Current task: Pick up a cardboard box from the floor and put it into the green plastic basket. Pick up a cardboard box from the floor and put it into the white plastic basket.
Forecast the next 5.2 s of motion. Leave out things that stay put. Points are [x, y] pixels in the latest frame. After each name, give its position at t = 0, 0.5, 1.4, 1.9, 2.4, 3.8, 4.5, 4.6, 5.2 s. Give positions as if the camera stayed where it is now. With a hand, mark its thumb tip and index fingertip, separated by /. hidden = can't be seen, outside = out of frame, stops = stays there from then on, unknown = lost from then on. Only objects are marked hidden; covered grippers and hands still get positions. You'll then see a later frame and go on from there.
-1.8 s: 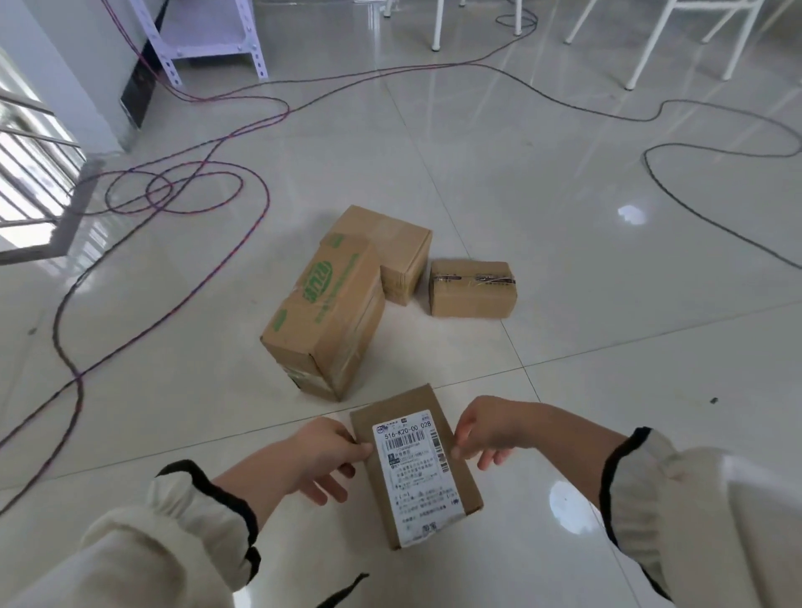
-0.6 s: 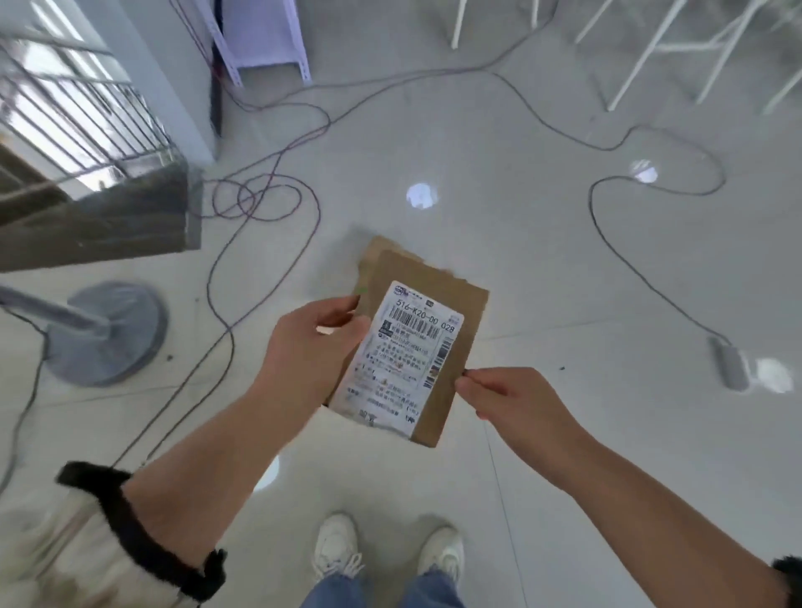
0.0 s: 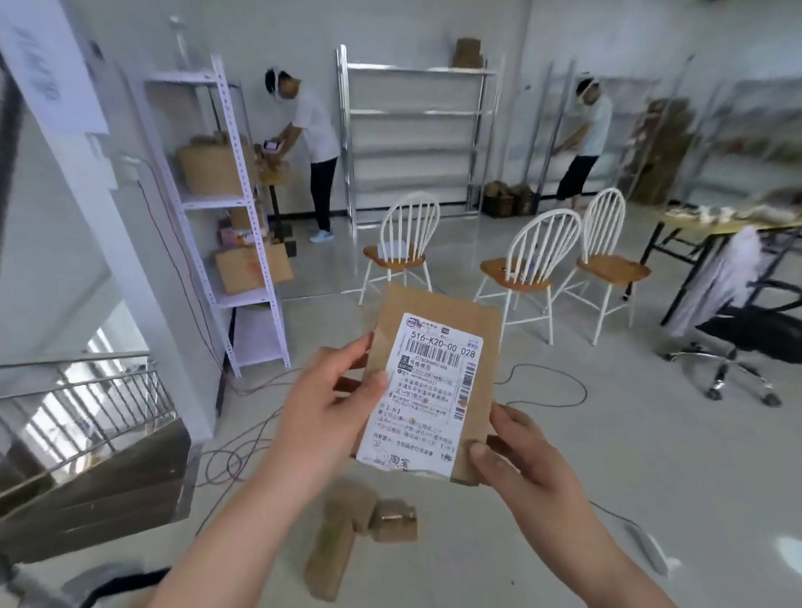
flat cardboard box with large white label: [429, 384] [611, 500] hidden hidden hidden hidden hidden hidden hidden
left hand: [386, 369]/[383, 328] [568, 474]/[576, 409] unknown
right hand: [471, 445]/[455, 398] outside/[677, 561] unknown

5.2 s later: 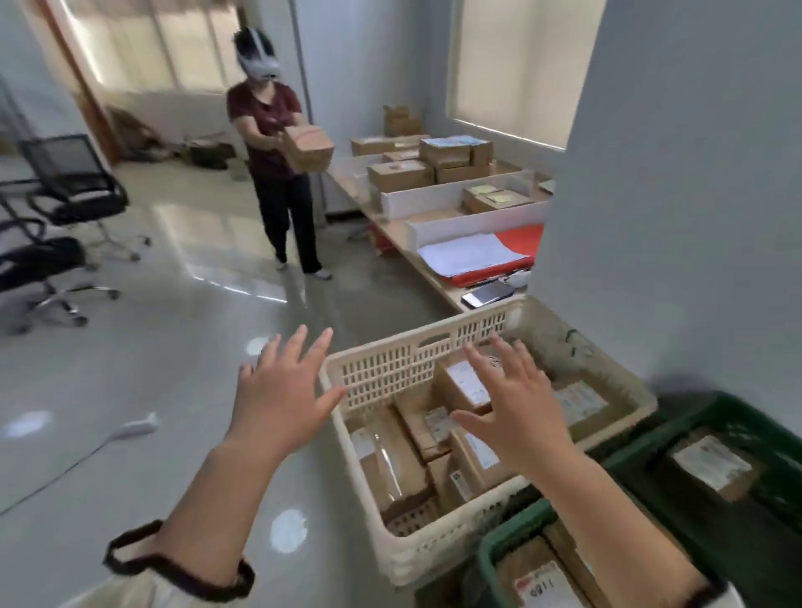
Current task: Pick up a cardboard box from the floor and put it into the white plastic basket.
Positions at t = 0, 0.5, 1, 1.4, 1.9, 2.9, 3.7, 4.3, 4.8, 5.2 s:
left hand: [348, 380]/[328, 320] outside outside outside outside outside outside outside outside outside
right hand: [445, 406]/[463, 333] outside outside outside outside outside outside outside outside outside

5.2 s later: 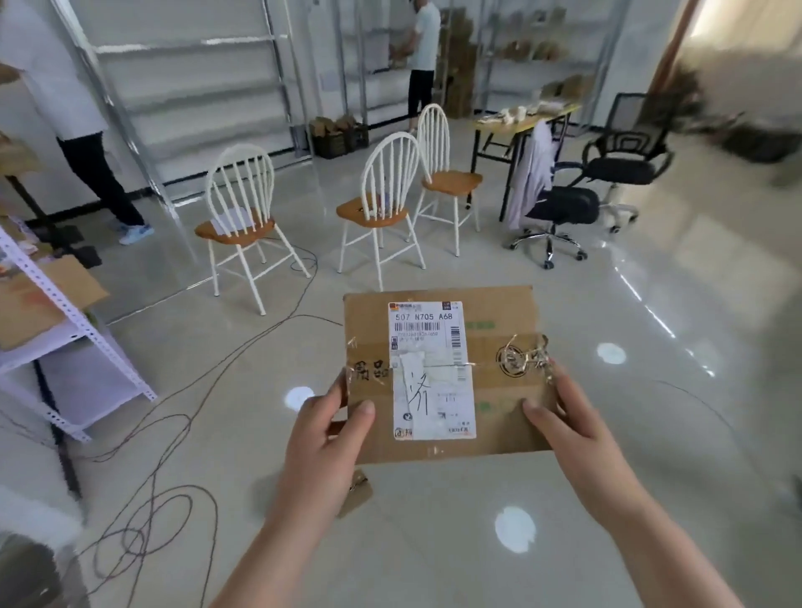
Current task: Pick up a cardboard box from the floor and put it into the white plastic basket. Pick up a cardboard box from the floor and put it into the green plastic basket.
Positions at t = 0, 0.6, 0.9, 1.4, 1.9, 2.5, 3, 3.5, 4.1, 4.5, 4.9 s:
large cardboard box with green logo: [446, 374] hidden hidden hidden outside outside hidden hidden hidden hidden hidden
left hand: [368, 401]/[370, 370] outside unknown

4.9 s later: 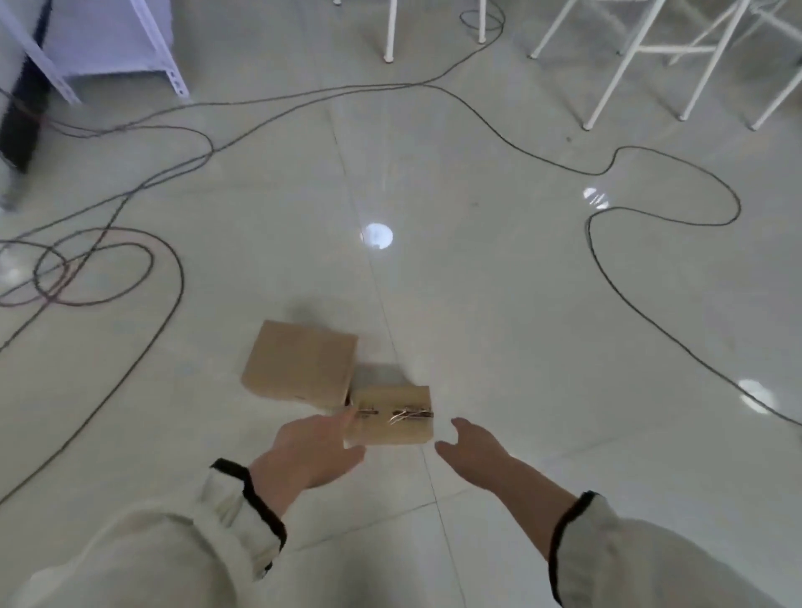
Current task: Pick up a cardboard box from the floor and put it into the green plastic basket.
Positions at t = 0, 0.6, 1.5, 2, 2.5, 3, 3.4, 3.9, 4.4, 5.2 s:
small cardboard box with dark tape: [391, 415] [393, 406] [387, 427] [402, 384] hidden hidden hidden hidden hidden hidden
left hand: [361, 441]/[354, 400] [375, 414]/[358, 399] [359, 439]/[346, 412] [370, 396]/[366, 384] unknown
right hand: [437, 446]/[453, 423] [425, 386]/[431, 390] [403, 445]/[406, 437] [443, 394]/[431, 379] unknown

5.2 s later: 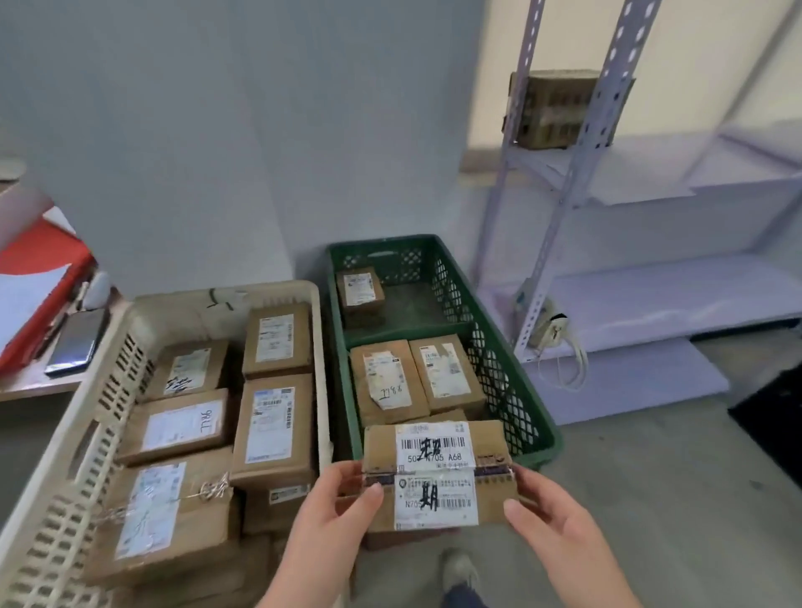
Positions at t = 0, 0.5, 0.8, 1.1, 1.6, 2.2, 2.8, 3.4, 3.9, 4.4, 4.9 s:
small cardboard box with dark tape: [439, 475] [402, 293] [384, 319] [376, 326] [375, 326] [390, 294] hidden hidden hidden hidden hidden
left hand: [377, 486]/[373, 468] [391, 304]/[361, 286] [376, 325]/[363, 315] [366, 336]/[360, 327] [371, 335]/[354, 328] [342, 260]/[322, 244] unknown
right hand: [502, 523]/[496, 481] [434, 297]/[431, 291] [405, 319]/[411, 318] [398, 327]/[404, 322] [396, 328]/[403, 322] [415, 298]/[405, 277] outside/[22, 582] unknown

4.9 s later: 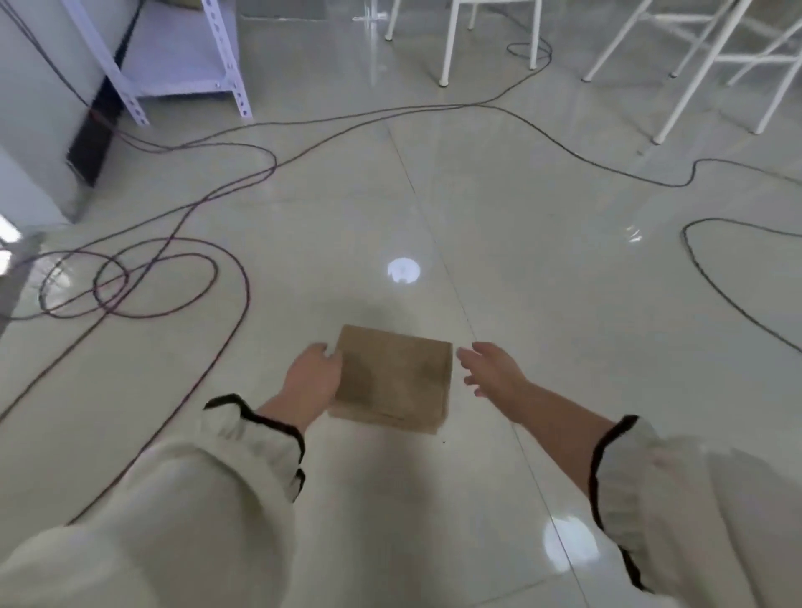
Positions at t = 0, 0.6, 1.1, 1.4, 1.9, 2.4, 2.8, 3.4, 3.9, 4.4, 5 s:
plain cardboard box with bluish label: [391, 377] [408, 396] [400, 413] [400, 428] [408, 425] [408, 436] [410, 436] hidden hidden hidden hidden
left hand: [336, 357]/[320, 349] [368, 372]/[350, 385] [353, 468]/[339, 445] [348, 492]/[342, 468] [368, 422]/[359, 410] [383, 469]/[367, 470] [374, 476]/[367, 477] unknown
right hand: [452, 354]/[461, 352] [461, 384]/[469, 400] [475, 467]/[474, 463] [455, 486]/[466, 486] [436, 444]/[436, 439] [447, 471]/[433, 422] [435, 464]/[424, 438] unknown

